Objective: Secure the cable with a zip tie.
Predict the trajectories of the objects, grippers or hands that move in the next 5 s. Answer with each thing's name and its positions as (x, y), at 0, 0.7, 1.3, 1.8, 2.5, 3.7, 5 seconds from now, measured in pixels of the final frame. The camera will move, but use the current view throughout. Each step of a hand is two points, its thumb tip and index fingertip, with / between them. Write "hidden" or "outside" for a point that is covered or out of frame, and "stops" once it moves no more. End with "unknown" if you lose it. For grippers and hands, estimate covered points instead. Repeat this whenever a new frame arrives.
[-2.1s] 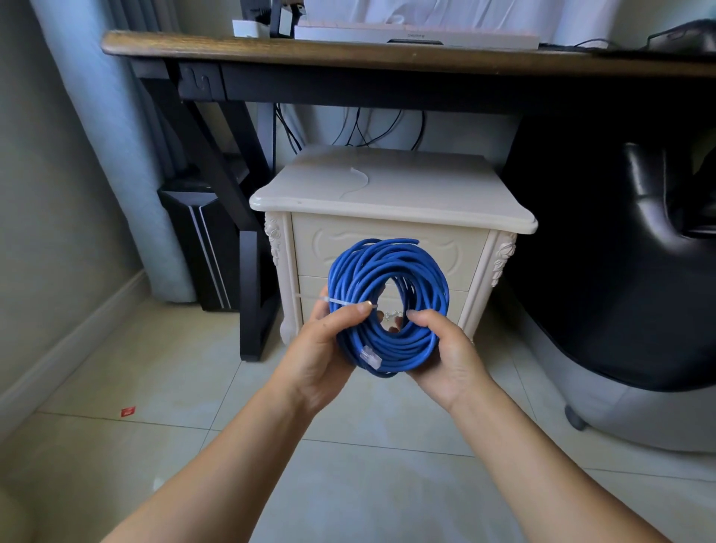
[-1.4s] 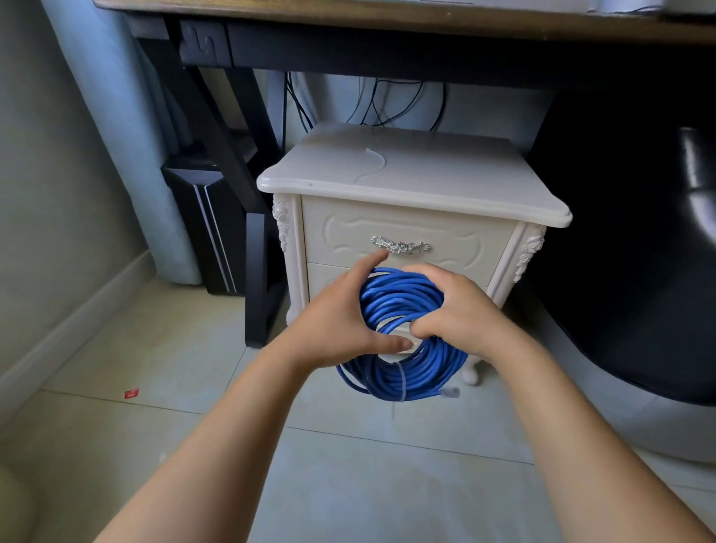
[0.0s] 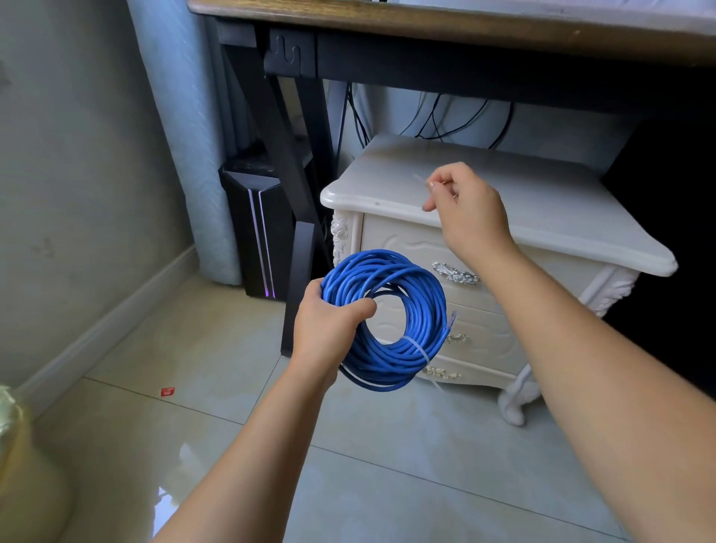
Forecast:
coiled blue cable: (386, 318) (436, 362) (467, 395) (457, 364) (457, 373) (499, 401) (496, 402)
white zip tie: (432, 187) (605, 339) (506, 389) (502, 370) hidden (542, 385) (544, 396)
left hand: (370, 308)/(351, 286) (423, 347)/(398, 325) (466, 382)/(455, 360) (454, 367)/(433, 334) (435, 331)/(446, 324) (479, 342)/(496, 326) (525, 395)/(504, 341)
right hand: (440, 184)/(432, 188) (567, 323)/(548, 323) (498, 345)/(479, 349) (478, 348)/(462, 357) (493, 363)/(483, 376) (505, 374)/(499, 369) (519, 351)/(512, 347)

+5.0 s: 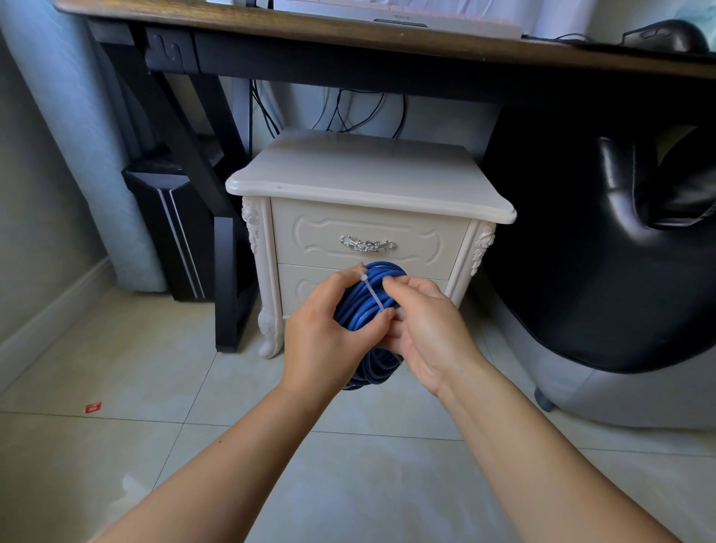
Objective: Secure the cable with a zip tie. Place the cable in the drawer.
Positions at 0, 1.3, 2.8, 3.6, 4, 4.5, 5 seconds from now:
coiled blue cable: (369, 322) (357, 316) (364, 231) (375, 245) (373, 231) (373, 231) hidden
white zip tie: (373, 292) (348, 283) (315, 201) (334, 217) (344, 225) hidden hidden
white nightstand drawer with silver handle: (368, 242) (368, 242) (368, 242) (368, 242) (370, 249) (368, 238) (370, 223)
left hand: (388, 312)/(369, 274) (359, 309)/(338, 279) (335, 193)/(339, 209) (356, 229)/(339, 247) (355, 268)/(337, 287) (355, 275)/(354, 238) (352, 274)/(352, 224)
right hand: (381, 280)/(380, 281) (397, 264)/(380, 267) (391, 205)/(382, 216) (402, 233)/(397, 243) (389, 257)/(405, 277) (383, 270)/(384, 246) (381, 272)/(382, 230)

